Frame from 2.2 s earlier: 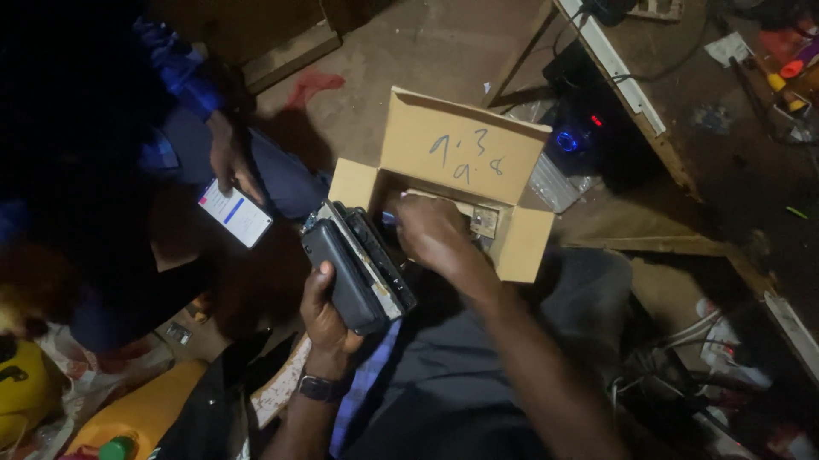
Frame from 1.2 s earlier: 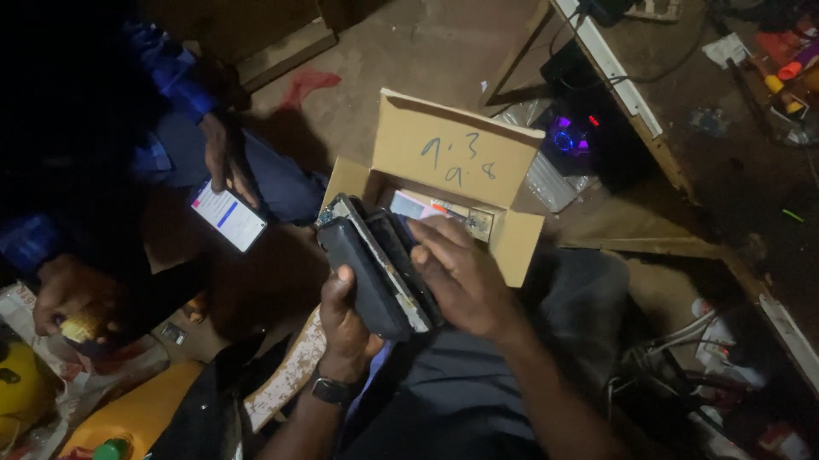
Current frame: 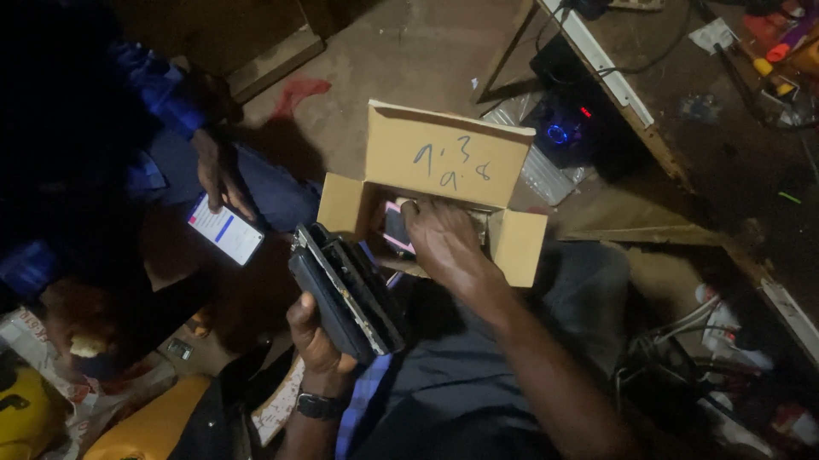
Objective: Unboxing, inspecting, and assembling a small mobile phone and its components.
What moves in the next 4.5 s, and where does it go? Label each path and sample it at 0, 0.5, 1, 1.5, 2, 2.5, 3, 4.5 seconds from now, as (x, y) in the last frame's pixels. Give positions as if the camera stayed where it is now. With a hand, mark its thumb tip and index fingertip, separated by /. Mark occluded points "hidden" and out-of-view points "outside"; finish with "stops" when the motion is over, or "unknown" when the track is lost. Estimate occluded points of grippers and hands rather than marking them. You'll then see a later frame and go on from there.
pink keypad phone with cream back: (407, 226) (413, 212) (529, 187) (539, 191) (546, 196) (549, 198) (550, 208) (534, 213)
stack of dark phones and phone parts: (346, 291) (341, 285) (346, 287) (348, 285) (347, 280) (340, 279) (333, 261) (319, 211)
left hand: (301, 293)/(333, 274) (301, 274)/(333, 277) (312, 288)/(338, 266) (319, 290)/(336, 266) (319, 304)/(338, 264) (300, 306)/(322, 290) (292, 301)/(305, 296) (269, 261)/(293, 258)
right hand: (419, 231)/(414, 218) (431, 228)/(432, 221) (551, 202)/(552, 190) (561, 204)/(563, 191) (569, 210)/(572, 195) (576, 214)/(571, 198) (576, 225)/(576, 229) (557, 231)/(563, 221)

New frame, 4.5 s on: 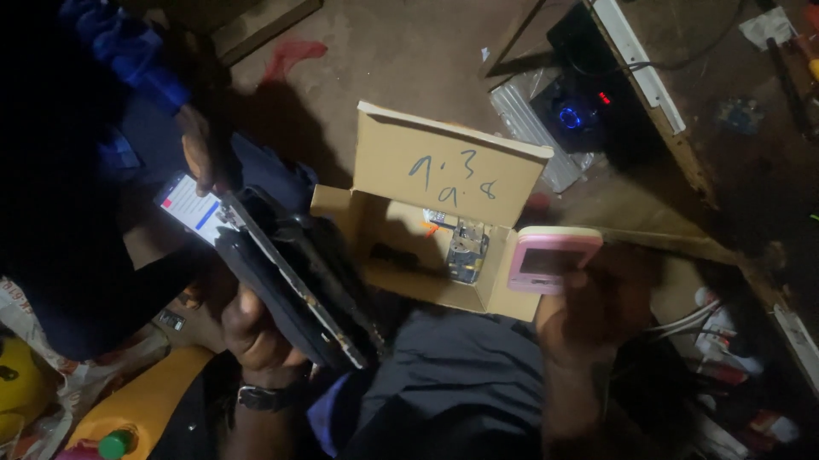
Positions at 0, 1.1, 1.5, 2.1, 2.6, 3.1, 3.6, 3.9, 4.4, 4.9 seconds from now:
cardboard box with handwritten lid: (430, 230) (430, 230) (430, 230) (430, 230) (430, 230) (413, 264) (419, 260) (448, 260) (656, 261) (788, 272)
pink keypad phone with cream back: (553, 259) (551, 252) (545, 249) (491, 281) (397, 301) (347, 321) (334, 302) (316, 305) (375, 297) (438, 325)
stack of dark phones and phone parts: (297, 281) (430, 267) (424, 283) (429, 316) (429, 316) (406, 298) (423, 284) (454, 289) (630, 274) (752, 280)
left hand: (249, 293)/(276, 292) (447, 309)/(464, 253) (426, 300)/(425, 267) (422, 321)/(421, 303) (388, 310)/(394, 293) (326, 323)/(333, 304) (317, 283)/(331, 285) (299, 285)/(322, 287) (364, 277)/(380, 278) (444, 322)/(464, 308)
right hand: (576, 275)/(583, 260) (571, 262)/(583, 244) (563, 263)/(578, 244) (515, 289)/(526, 261) (500, 327)/(484, 307) (447, 294)/(493, 231) (453, 276)/(483, 216) (491, 281)/(501, 229) (642, 317)/(679, 294) (695, 323)/(749, 326)

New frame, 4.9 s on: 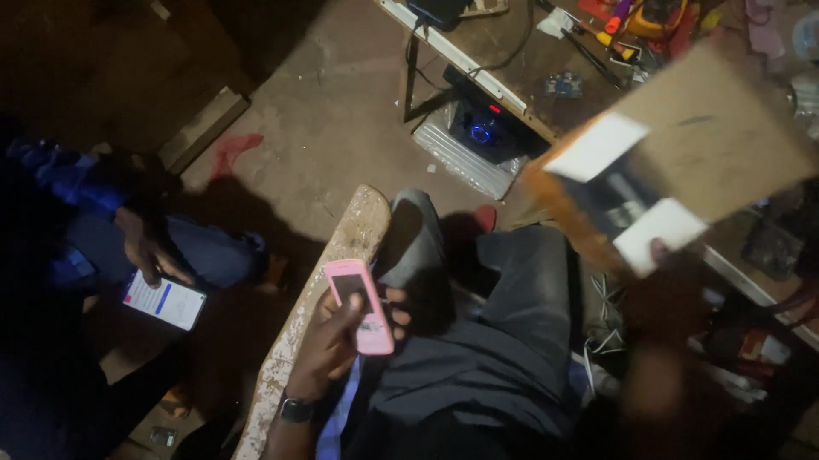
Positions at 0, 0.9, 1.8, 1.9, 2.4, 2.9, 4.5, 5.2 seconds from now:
cardboard box with handwritten lid: (646, 185) (476, 220) (524, 82) (535, 69) (586, 34) (531, 98) stops
pink keypad phone with cream back: (358, 307) (384, 253) (452, 161) (465, 160) (513, 131) (500, 163) (458, 210) (429, 235)
stack of dark phones and phone parts: (623, 201) (478, 236) (530, 99) (540, 91) (580, 58) (578, 32) (578, 32) hidden
small circuit board: (563, 86) (563, 86) (616, 111) (623, 114) (658, 131) (657, 191) (546, 249) (594, 135)
left hand: (357, 299)/(382, 289) (422, 250)/(401, 226) (488, 132)/(453, 140) (502, 133)/(467, 138) (547, 92)/(515, 105) (474, 129)/(516, 135) (439, 186)/(464, 190) (419, 245)/(436, 211)
right hand: (607, 255)/(655, 245) (531, 232)/(544, 185) (587, 121)/(590, 96) (595, 119)/(595, 103) (655, 130)/(672, 125) (657, 183)/(651, 169) (555, 229)/(561, 236) (512, 243)/(507, 238)

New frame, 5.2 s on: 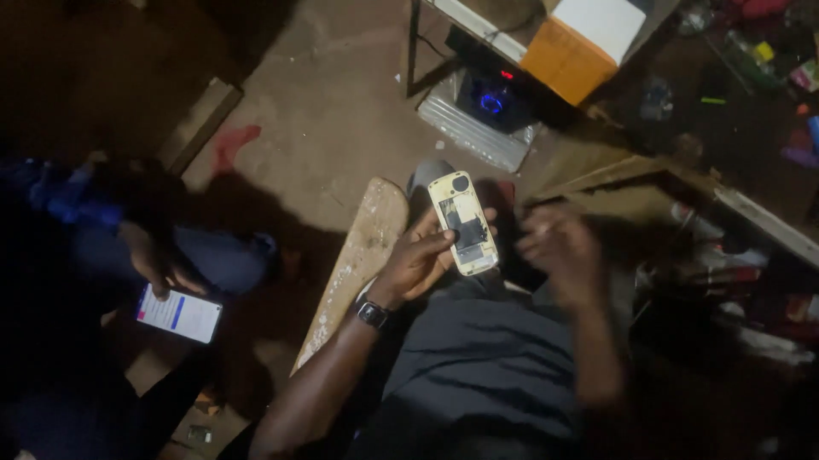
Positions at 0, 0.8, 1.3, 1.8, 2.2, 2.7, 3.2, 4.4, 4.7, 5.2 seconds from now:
pink keypad phone with cream back: (463, 224) (476, 241) (470, 236) (464, 232) (464, 232) (464, 232) (468, 224) (494, 249) (495, 251) (496, 255)
left hand: (454, 236)/(468, 195) (482, 259)/(490, 215) (455, 247)/(478, 206) (473, 256)/(472, 198) (477, 253)/(473, 216) (480, 256)/(474, 217) (455, 234)/(460, 209) (467, 253)/(487, 235) (471, 258)/(491, 238) (475, 266)/(495, 246)
right hand: (552, 222)/(545, 216) (497, 270)/(491, 266) (509, 269)/(489, 262) (493, 281)/(485, 262) (491, 282)/(485, 263) (481, 284)/(483, 261) (504, 258)/(510, 243) (527, 238)/(530, 221) (527, 238)/(526, 222) (524, 244)/(524, 226)

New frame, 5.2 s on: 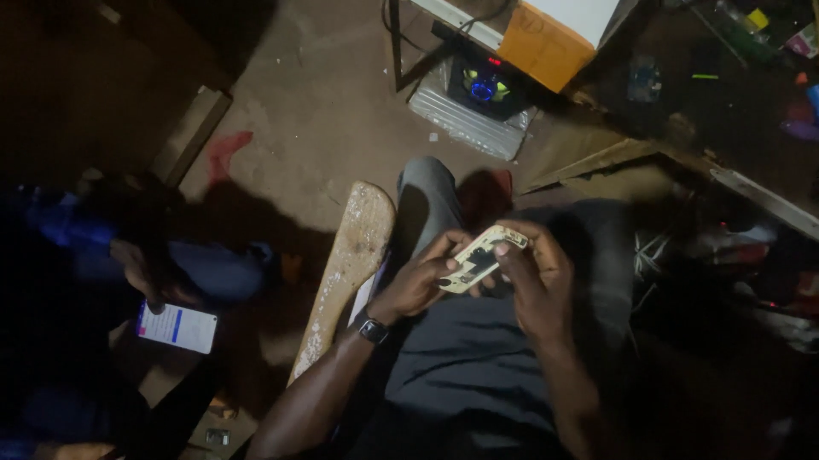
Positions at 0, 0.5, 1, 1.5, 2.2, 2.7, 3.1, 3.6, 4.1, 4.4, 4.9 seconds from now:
pink keypad phone with cream back: (481, 258) (482, 263) (486, 263) (484, 264) (483, 273) (486, 279) (485, 275) (484, 274) (467, 284) (465, 282) (456, 284)
left hand: (459, 272)/(480, 248) (460, 267)/(480, 247) (461, 269)/(483, 252) (461, 266)/(482, 251) (459, 281)/(485, 261) (456, 279)/(496, 268) (456, 267)/(456, 289) (462, 264)/(480, 264) (456, 258)/(493, 281) (462, 259)/(497, 264) (461, 263)/(483, 256)
right hand: (509, 245)/(510, 226) (520, 234)/(518, 219) (536, 227)/(522, 226) (537, 242)/(525, 242) (527, 253)/(519, 238) (537, 229)/(527, 220) (536, 221)/(525, 219) (532, 224)/(517, 229) (506, 236)/(499, 232) (499, 243)/(493, 233) (482, 249)/(476, 236)

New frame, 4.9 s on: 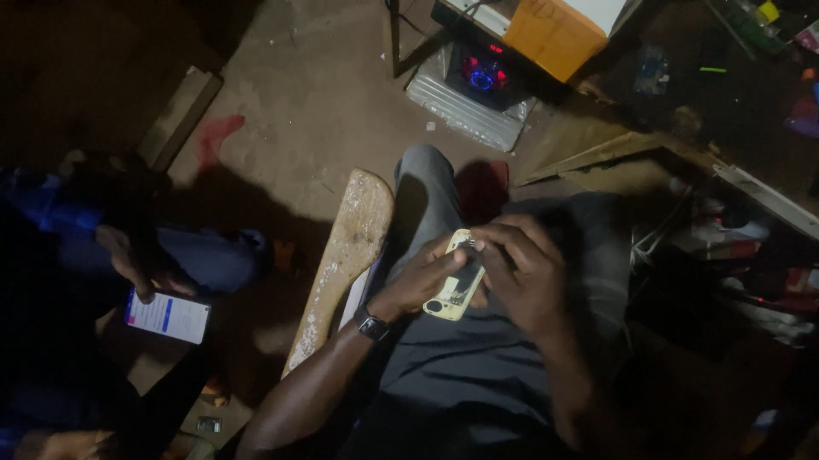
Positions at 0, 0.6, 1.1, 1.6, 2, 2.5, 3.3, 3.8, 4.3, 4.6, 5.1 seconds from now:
pink keypad phone with cream back: (456, 275) (456, 274) (456, 275) (457, 273) (458, 270) (457, 264) (457, 253) (460, 252) (465, 254) (460, 261) (459, 264)
left hand: (460, 253)/(482, 246) (455, 238)/(484, 243) (457, 245)/(486, 240) (458, 244)/(487, 238) (456, 241)/(490, 233) (455, 240)/(487, 229) (452, 236)/(479, 219) (458, 241)/(485, 226) (460, 243)/(490, 226) (456, 243)/(490, 232) (457, 243)/(492, 236)

